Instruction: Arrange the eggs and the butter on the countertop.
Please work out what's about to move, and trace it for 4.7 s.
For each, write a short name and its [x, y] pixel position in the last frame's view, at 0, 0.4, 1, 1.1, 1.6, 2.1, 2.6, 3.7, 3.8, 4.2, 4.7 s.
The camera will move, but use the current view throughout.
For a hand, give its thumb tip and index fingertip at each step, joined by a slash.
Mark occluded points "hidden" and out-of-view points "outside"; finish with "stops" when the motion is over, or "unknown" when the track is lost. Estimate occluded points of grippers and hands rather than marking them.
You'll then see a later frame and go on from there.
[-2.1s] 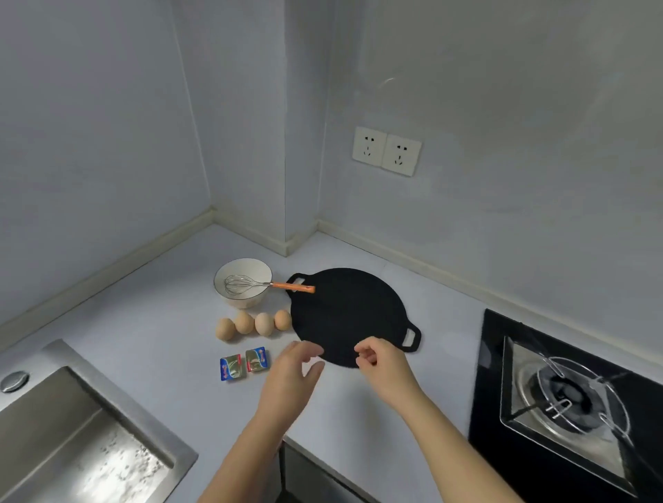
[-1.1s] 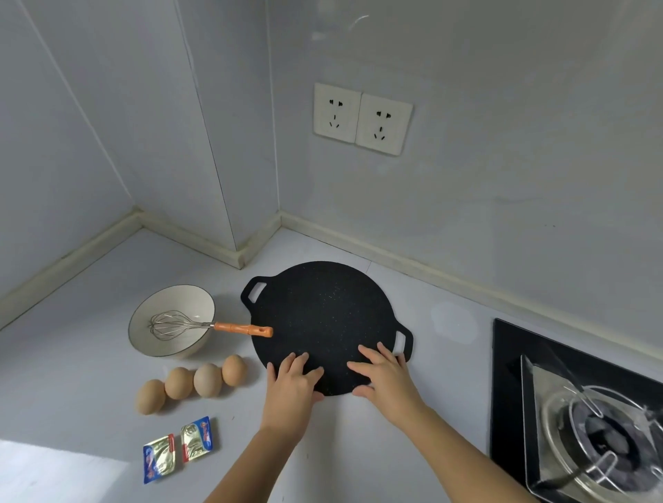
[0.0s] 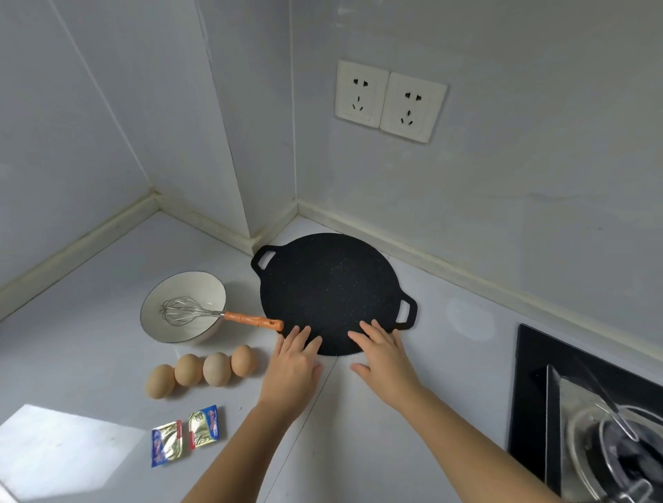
pale egg: [217, 369] [217, 369] [222, 366] [223, 365] [264, 380] [431, 371] [485, 324] [492, 306] stops
brown egg: [243, 361] [243, 361] [246, 361] [246, 361] [291, 379] [450, 377] [497, 331] [505, 314] [505, 314] [511, 314] [513, 315]
left hand: [318, 362]/[320, 335] [237, 416]/[235, 386] [216, 407]/[216, 369] [214, 404]/[218, 367] [261, 411]/[267, 378] [426, 380]/[439, 353] [482, 329]/[490, 305] [487, 312]/[497, 294] [488, 312]/[498, 294] [485, 315]/[487, 283] [390, 353]/[385, 320]
right hand: [354, 357]/[349, 325] [284, 386]/[279, 355] [237, 377]/[231, 343] [239, 375]/[231, 344] [282, 395]/[280, 358] [449, 391]/[445, 359] [504, 330]/[498, 315] [515, 315]/[512, 306] [514, 314]/[513, 305] [521, 323]/[525, 295] [428, 358]/[424, 325]

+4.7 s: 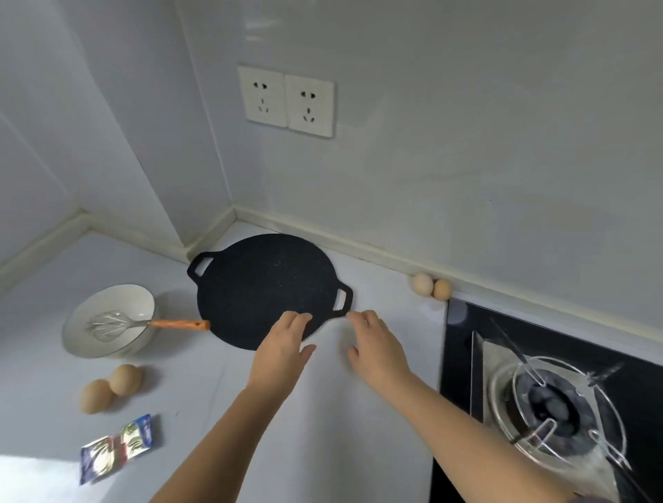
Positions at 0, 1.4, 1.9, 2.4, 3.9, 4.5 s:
brown egg: [95, 396] [104, 401] [203, 393] [314, 355] [384, 273] [384, 272]
brown egg: [125, 380] [134, 387] [228, 391] [332, 367] [400, 277] [399, 276]
left hand: [315, 338]/[309, 309] [98, 415]/[103, 383] [196, 410]/[201, 380] [309, 368]/[319, 340] [380, 277]/[382, 263] [382, 280]/[384, 260]
right hand: [353, 339]/[348, 309] [123, 401]/[120, 375] [217, 405]/[219, 377] [322, 373]/[327, 351] [403, 278]/[406, 272] [406, 279]/[407, 268]

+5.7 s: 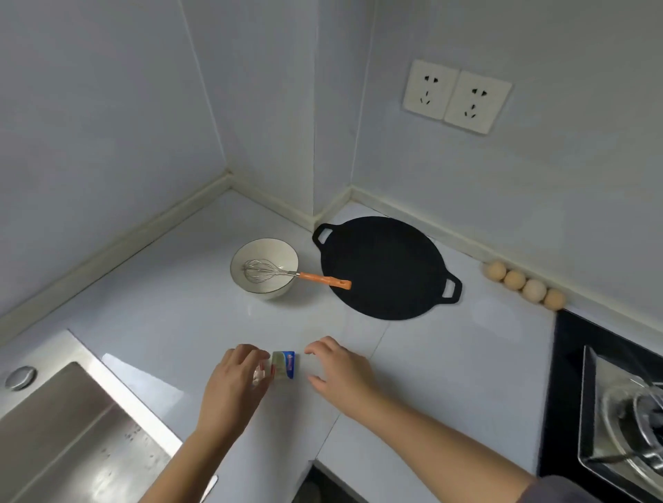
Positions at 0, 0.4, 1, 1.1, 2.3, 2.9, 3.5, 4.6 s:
foil butter packet: [259, 371] [247, 373] [397, 351] [427, 347] [499, 306] stops
foil butter packet: [283, 364] [279, 367] [437, 361] [471, 360] [518, 317] stops
left hand: [270, 381]/[268, 366] [257, 394]/[253, 374] [400, 359]/[403, 343] [423, 363]/[428, 350] [494, 312]/[496, 303] [497, 309]/[499, 300] [490, 317]/[495, 301] [244, 272]/[230, 253]
right hand: [311, 370]/[308, 347] [279, 376]/[281, 357] [433, 368]/[438, 352] [466, 367]/[471, 351] [514, 320]/[517, 308] [518, 321]/[521, 308] [522, 335]/[524, 320] [330, 280]/[327, 263]

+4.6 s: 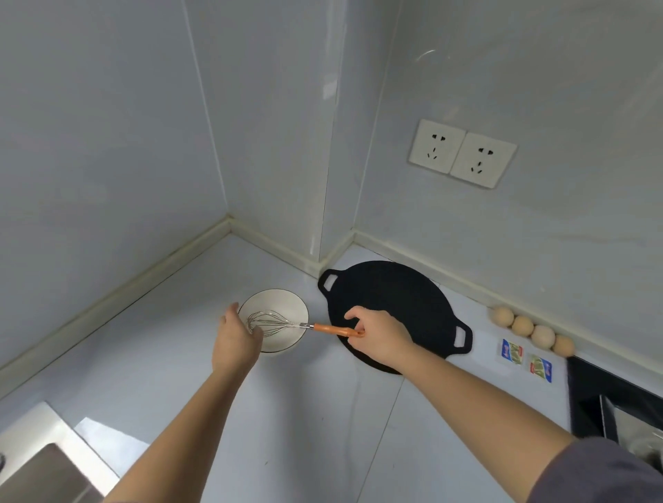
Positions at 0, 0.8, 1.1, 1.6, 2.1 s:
white bowl: [273, 320] [402, 353] [475, 405] stops
whisk with orange handle: [307, 326] [446, 373] [541, 432] [542, 439] [538, 437]
left hand: [256, 327]/[240, 306] [390, 373]/[400, 349] [482, 426]/[487, 396] [493, 436]/[497, 406] [509, 420]/[485, 401]
right hand: [348, 335]/[344, 316] [489, 391]/[476, 384] [601, 457]/[591, 456] [623, 475]/[605, 466] [618, 474]/[597, 461]

